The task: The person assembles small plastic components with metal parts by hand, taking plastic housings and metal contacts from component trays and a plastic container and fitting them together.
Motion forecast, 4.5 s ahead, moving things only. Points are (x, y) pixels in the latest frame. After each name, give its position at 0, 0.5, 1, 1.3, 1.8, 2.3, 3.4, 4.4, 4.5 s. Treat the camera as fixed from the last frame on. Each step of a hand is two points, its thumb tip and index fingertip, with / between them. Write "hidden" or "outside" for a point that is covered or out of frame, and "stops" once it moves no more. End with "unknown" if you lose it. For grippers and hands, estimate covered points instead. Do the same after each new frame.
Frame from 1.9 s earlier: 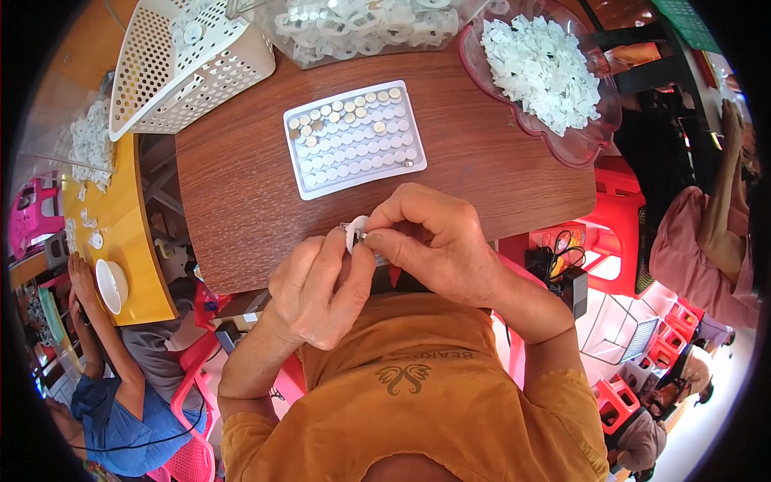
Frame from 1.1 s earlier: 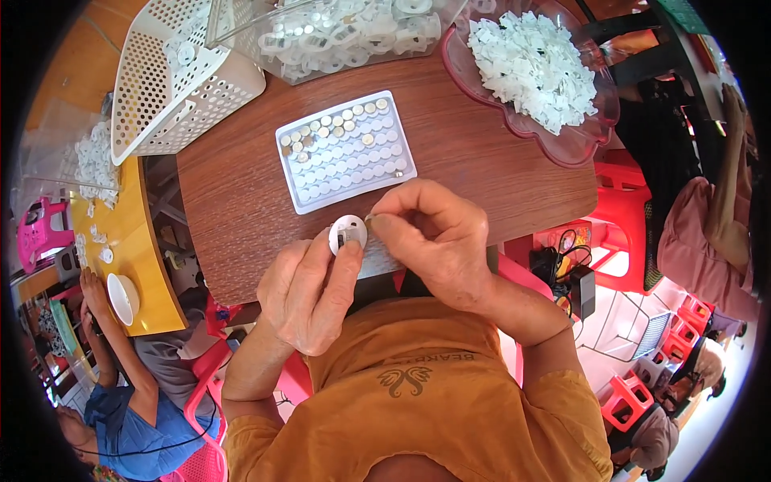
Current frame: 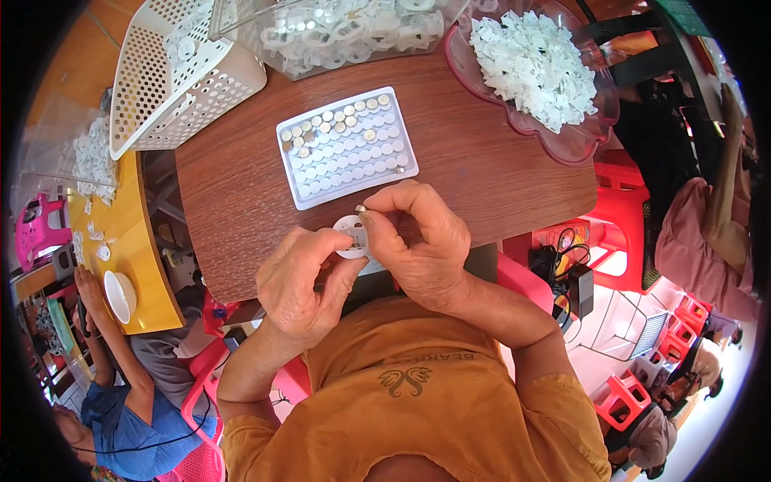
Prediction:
round white plastic housing: (351, 236) (347, 233) (342, 241) (341, 256) (348, 259) (349, 261) (352, 235) (341, 238) (340, 238)
small silver button cell: (360, 208) (359, 212) (354, 223) (362, 249) (350, 258) (353, 260) (356, 234) (342, 238) (342, 238)
left hand: (359, 259)/(346, 239) (354, 257)/(354, 234) (344, 262)/(351, 246) (337, 283)/(347, 258) (342, 281)/(352, 264) (345, 282)/(358, 265) (333, 241)/(347, 211) (326, 248)/(340, 216) (325, 249)/(340, 217)
right hand: (368, 217)/(375, 206) (366, 219)/(371, 210) (364, 228)/(368, 219) (376, 247)/(378, 240) (376, 261)/(373, 253) (368, 257)/(369, 236) (368, 227)/(372, 228) (369, 255)/(358, 233) (369, 255)/(358, 234)

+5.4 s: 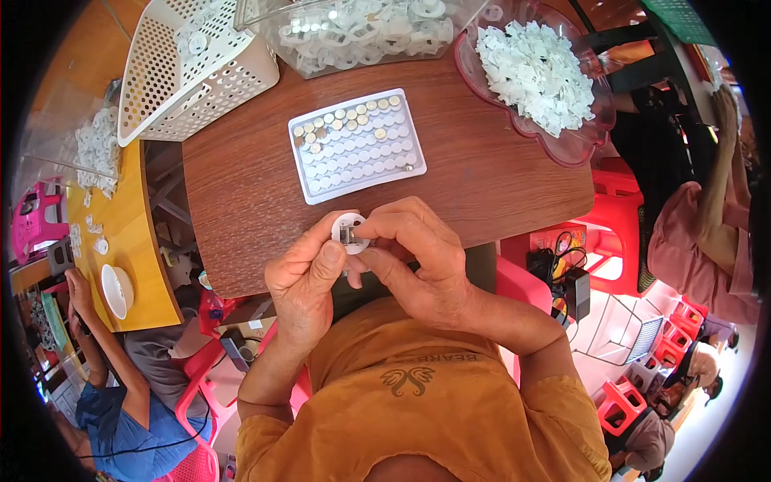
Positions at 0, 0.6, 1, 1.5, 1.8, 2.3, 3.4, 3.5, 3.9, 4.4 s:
round white plastic housing: (351, 233) (352, 233) (354, 233) (351, 231) (354, 227) (365, 226) (374, 246) (375, 246) (375, 249) (374, 252)
small silver button cell: (352, 234) (352, 233) (358, 233) (353, 231) (358, 229) (367, 227) hidden hidden hidden hidden
small silver button cell: (408, 166) (408, 166) (408, 166) (409, 170) (409, 172) (401, 199) (378, 248) (378, 247) (378, 251) (376, 255)
left hand: (337, 245)/(348, 212) (339, 243)/(352, 210) (340, 241)/(354, 214) (335, 237)/(351, 212) (340, 236)/(355, 211) (350, 233)/(364, 208) (367, 260)/(374, 225) (368, 259)/(374, 226) (370, 262)/(374, 229) (373, 265)/(377, 232)
right hand: (371, 254)/(368, 233) (372, 254)/(371, 229) (415, 212)/(414, 196) (421, 180)/(414, 170) (426, 175)/(424, 171) (411, 202)/(406, 195) (400, 258)/(398, 241) (395, 250)/(394, 241) (394, 254)/(392, 246) (395, 254)/(389, 250)

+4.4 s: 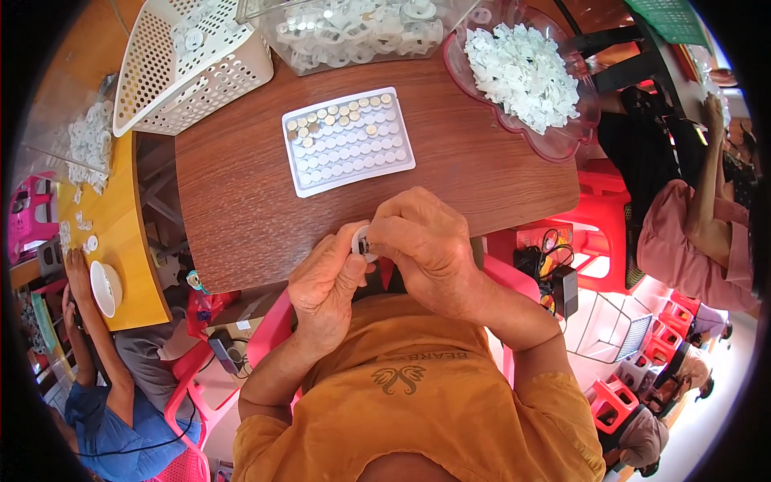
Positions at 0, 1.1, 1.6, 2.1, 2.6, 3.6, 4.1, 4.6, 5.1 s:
round white plastic housing: (364, 242) (355, 233) (353, 235) (353, 237) (353, 236) (352, 238) (357, 230) (358, 218) (416, 211)
left hand: (363, 254)/(367, 223) (345, 241)/(349, 206) (341, 241)/(350, 210) (338, 238)/(348, 216) (338, 236)/(351, 215) (340, 227)/(347, 216) (347, 237)/(349, 206) (354, 231)/(351, 196) (413, 236)/(437, 212)
right hand: (384, 244)/(379, 239) (364, 229)/(369, 230) (369, 232)/(371, 234) (368, 236)/(370, 235) (369, 234)/(368, 231) (367, 236)/(363, 229) (376, 224)/(376, 226) (378, 211)/(375, 206) (437, 154)/(365, 179)

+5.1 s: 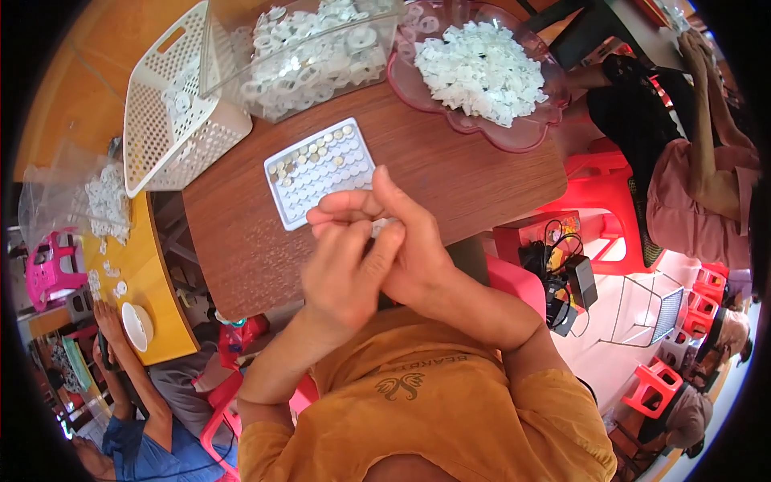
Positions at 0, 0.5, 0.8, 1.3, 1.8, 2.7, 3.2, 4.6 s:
round white plastic housing: (381, 227) (377, 213) (371, 214) (346, 217) (345, 177) hidden hidden hidden
left hand: (385, 250)/(398, 225) (375, 243)/(391, 213) (377, 239)/(373, 207) (344, 234)/(346, 202) (334, 180)/(344, 159) outside (262, 153)/(261, 133) (269, 56)/(275, 55)
right hand: (391, 171)/(330, 206) (396, 156)/(324, 184) (397, 154)/(326, 181) (386, 177)/(341, 203) (388, 184)/(376, 209) (387, 197)/(378, 219) (390, 187)/(381, 210) (338, 187)/(330, 180)

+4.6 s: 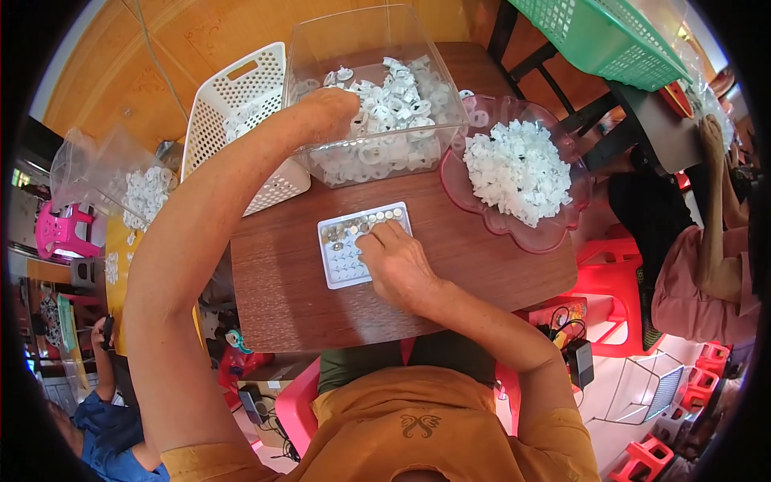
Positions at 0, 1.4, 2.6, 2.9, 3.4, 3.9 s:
left hand: (333, 124)/(338, 124) (338, 263)/(348, 247) (330, 270)/(357, 261) (328, 272)/(356, 265) (327, 274)/(354, 269) (334, 283)/(353, 270)
right hand: (378, 262)/(372, 255) (373, 273)/(362, 257) (370, 280)/(376, 283) (367, 280)/(375, 294) (375, 266)/(371, 270) (377, 278)/(371, 270)

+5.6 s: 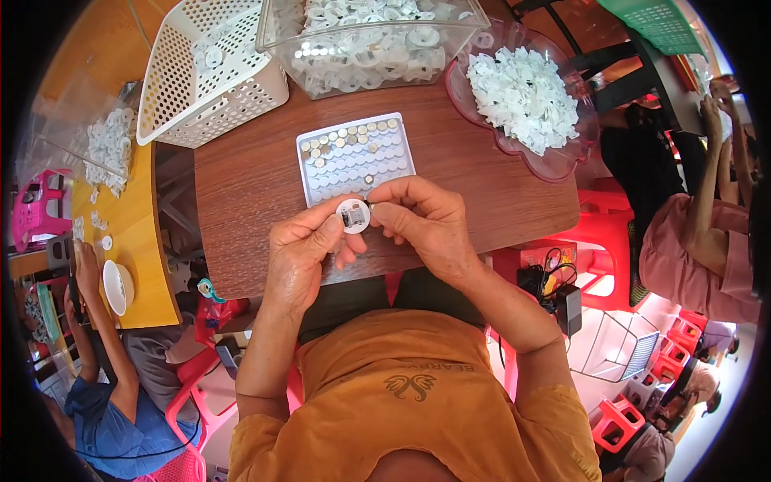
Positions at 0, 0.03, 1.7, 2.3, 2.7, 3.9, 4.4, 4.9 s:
round white plastic housing: (353, 216) (353, 216) (366, 227) (367, 231) hidden (378, 236) (377, 243) (374, 242)
small silver button cell: (370, 206) (370, 206) (369, 222) (369, 231) (372, 232) (379, 239) stops
left hand: (338, 216)/(355, 199) (338, 215)/(355, 199) (354, 227)/(367, 212) (358, 231)/(372, 218) unknown
right hand: (380, 212)/(373, 198) (379, 212)/(372, 198) (386, 224)/(383, 219) (389, 243)/(384, 226) (388, 240)/(392, 230) (393, 256)/(399, 248) (395, 246)/(394, 247) (387, 234)/(397, 231)

